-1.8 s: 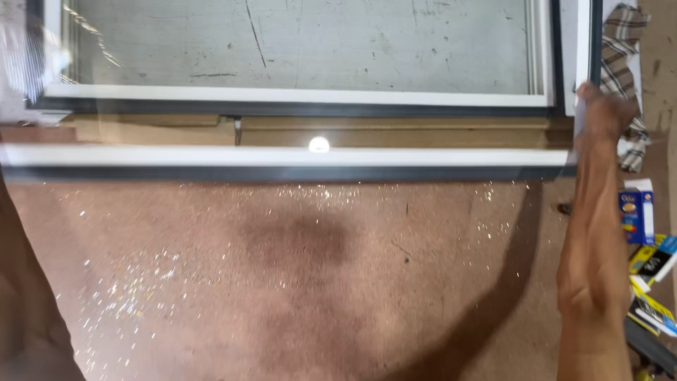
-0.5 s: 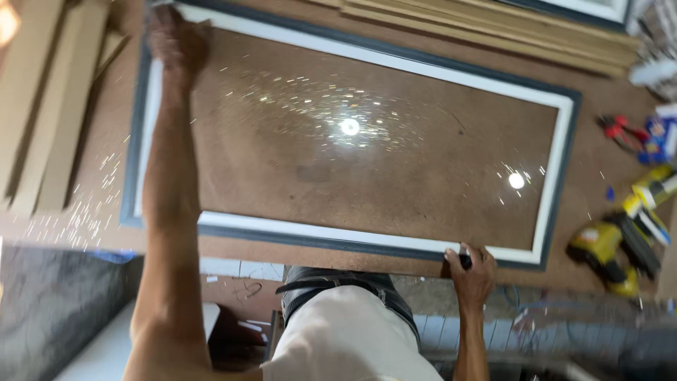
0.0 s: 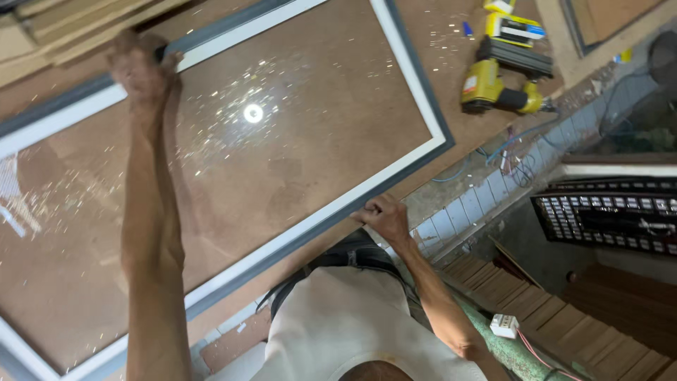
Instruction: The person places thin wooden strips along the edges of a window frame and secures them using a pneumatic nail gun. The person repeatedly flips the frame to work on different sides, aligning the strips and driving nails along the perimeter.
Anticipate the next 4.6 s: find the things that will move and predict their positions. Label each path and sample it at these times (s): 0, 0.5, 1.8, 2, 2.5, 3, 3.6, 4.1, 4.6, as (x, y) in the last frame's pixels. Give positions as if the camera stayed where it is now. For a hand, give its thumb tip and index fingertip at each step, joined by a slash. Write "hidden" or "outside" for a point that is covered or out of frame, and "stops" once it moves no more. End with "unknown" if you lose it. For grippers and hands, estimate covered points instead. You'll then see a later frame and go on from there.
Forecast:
gray and white glazed window frame: (206, 175) (228, 166) (233, 183) stops
yellow pneumatic nail gun: (506, 85) (506, 85) (498, 62) (496, 58) (493, 61) (497, 59) (497, 59) (497, 22) outside
long thin wooden strip: hidden hidden hidden outside (194, 14) (219, 68) (220, 65) (215, 71) (209, 81)
left hand: (179, 56)/(162, 39) (192, 57)/(177, 48) (199, 11)/outside (192, 15)/outside (164, 22)/(154, 21) (185, 88)/(178, 84) (272, 31)/(282, 33) (283, 29)/(288, 34) (285, 34)/(295, 33)
right hand: (354, 214)/(373, 211) (428, 161)/(429, 160) (495, 80)/(511, 74) (490, 77)/(508, 69) (499, 65)/(523, 49) (496, 65)/(513, 56) (499, 76)/(510, 64) (495, 56)/(507, 44) (413, 22)/(417, 22)

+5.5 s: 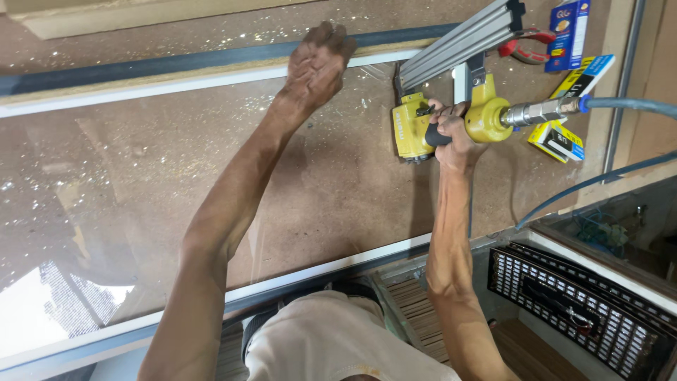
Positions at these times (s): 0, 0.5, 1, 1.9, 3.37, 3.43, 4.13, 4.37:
yellow pneumatic nail gun: (450, 104) (385, 93) (379, 100) (281, 109) (164, 133) (166, 134) (169, 131) (177, 126)
long thin wooden strip: (227, 72) (247, 64) (250, 59) (278, 53) (279, 57) (281, 57) (278, 52) (278, 52)
left hand: (331, 51)/(345, 47) (281, 53)/(297, 50) (283, 52)/(295, 50) (188, 50)/(190, 49) (136, 73)/(144, 62) (138, 76)/(145, 66) outside unknown
right hand: (447, 119)/(456, 117) (381, 115)/(391, 102) (374, 121)/(382, 114) (283, 127)/(287, 132) (169, 156)/(169, 157) (170, 158)/(171, 156) (171, 153)/(173, 139) (178, 147)/(186, 127)

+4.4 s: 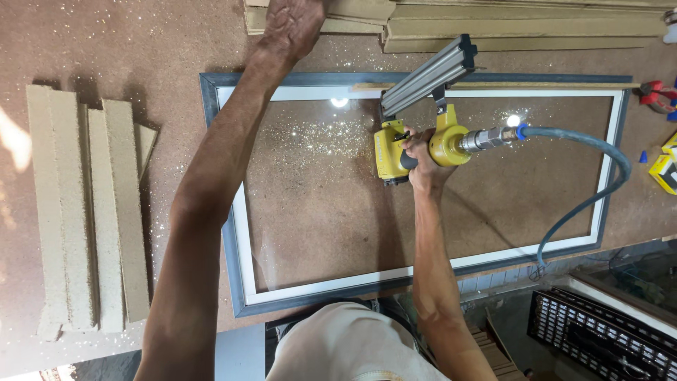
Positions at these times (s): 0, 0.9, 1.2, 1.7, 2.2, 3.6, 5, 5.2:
yellow pneumatic nail gun: (423, 127) (419, 122) (415, 124) (395, 122) (382, 131) (325, 131) (304, 111) (305, 108)
short thin wooden strip: hidden (280, 87) (286, 82) (291, 83) (302, 87) (319, 88) (281, 69) (281, 69)
short thin wooden strip: hidden hidden hidden hidden hidden hidden (164, 191) (222, 172)
right hand: (415, 143)/(431, 128) (410, 132)/(417, 126) (407, 132)/(412, 126) (389, 132)/(400, 121) (377, 142)/(383, 138) (323, 150)/(327, 149) (297, 121)/(302, 104) (303, 121)/(307, 105)

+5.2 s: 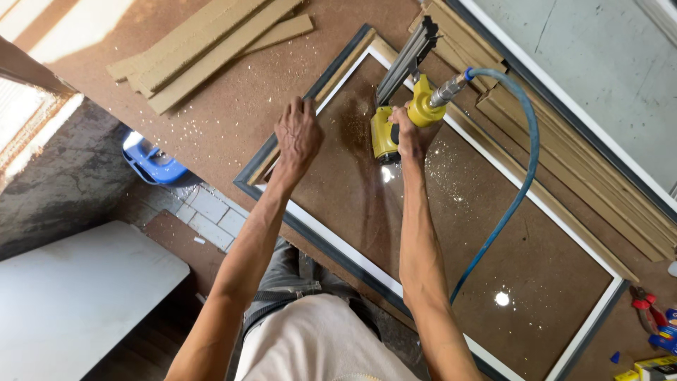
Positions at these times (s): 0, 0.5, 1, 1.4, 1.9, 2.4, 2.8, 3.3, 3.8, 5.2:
gray and white glazed window frame: (434, 217) (434, 217) (434, 217) (434, 217) (434, 217) (434, 217) (434, 217) (434, 217) (434, 217) (441, 229)
yellow pneumatic nail gun: (407, 102) (408, 105) (405, 67) (405, 65) (388, 84) (373, 96) (371, 102) (320, 153) (323, 153) outside
short thin wooden strip: (311, 106) (314, 109) (317, 120) (318, 126) (315, 128) (321, 124) (322, 120) (327, 104) (328, 105) (599, 345)
left hand: (302, 115)/(308, 99) (307, 116)/(313, 100) (311, 122)/(318, 105) (313, 123)/(319, 107) (316, 122)/(319, 105) (313, 126)/(316, 110) (313, 126)/(313, 109) (277, 166)/(274, 151) (283, 166)/(278, 151) (489, 161)/(478, 140)
right hand: (400, 108)/(410, 102) (404, 121)/(410, 115) (409, 94)/(411, 89) (415, 91)/(415, 86) (403, 115)/(404, 113) (386, 127)/(389, 127) (384, 133)/(387, 132) (340, 178)/(344, 179) (342, 178)/(344, 176) outside

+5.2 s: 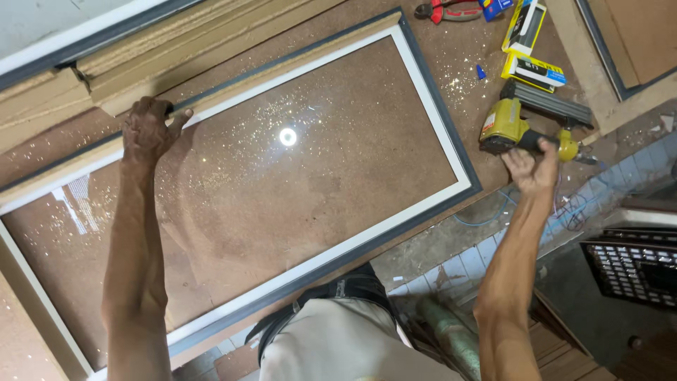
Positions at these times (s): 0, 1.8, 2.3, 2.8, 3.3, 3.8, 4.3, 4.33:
gray and white glazed window frame: (238, 201) (168, 251) (229, 199) (234, 215) (244, 207) stops
yellow pneumatic nail gun: (531, 123) (515, 127) (515, 127) (515, 127) (526, 124) (544, 117) (535, 110) (534, 109)
long thin wooden strip: hidden hidden hidden hidden (246, 33) (240, 36) (239, 101) (239, 101)
left hand: (196, 108)/(173, 105) outside/(137, 357) (200, 304)/(201, 305) (194, 109)/(182, 105) (215, 62)/(203, 51) (207, 45)/(210, 49) (198, 115)/(198, 115) (200, 115)/(199, 114)
right hand: (540, 141)/(536, 146) (101, 122)/(93, 104) (200, 119)/(198, 109) (501, 154)/(502, 149) (545, 130)/(537, 131) (565, 115)/(571, 109) (550, 113)/(558, 114) (549, 113)/(557, 114)

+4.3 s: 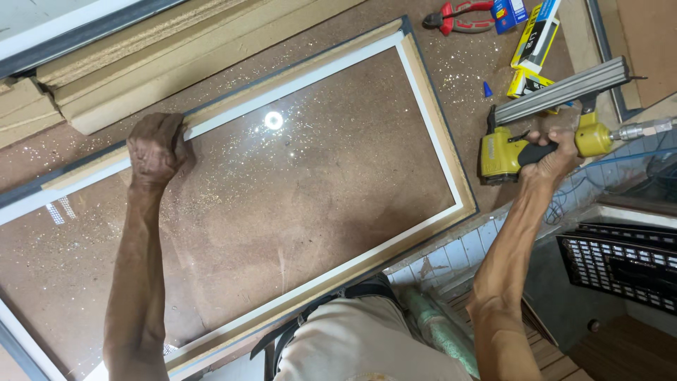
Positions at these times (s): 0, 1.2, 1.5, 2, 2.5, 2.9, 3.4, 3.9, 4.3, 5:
yellow pneumatic nail gun: (545, 132) (539, 134) (543, 124) (425, 73) (419, 63) (418, 65) (376, 84) (334, 94) (335, 98) (227, 145)
long thin wooden strip: (227, 105) (233, 109) (232, 112) (225, 123) (230, 124) (228, 124) (219, 128) (214, 129) (228, 123) (237, 104)
left hand: (184, 119)/(182, 117) (301, 81)/(299, 78) (303, 73)/(304, 73) (302, 75)/(311, 74) (306, 81)/(313, 74) (308, 80)/(314, 75) (306, 80)/(312, 72) (275, 92)/(284, 88) (276, 92)/(283, 89) (179, 125)/(187, 122)
right hand: (556, 132)/(563, 132) (547, 142)/(559, 138) (547, 139)/(569, 121) (437, 92)/(444, 89) (432, 79)/(436, 79) (434, 81)/(439, 73) (397, 103)/(401, 97) (365, 110)/(369, 101) (366, 115)/(371, 110) (273, 145)/(276, 130)

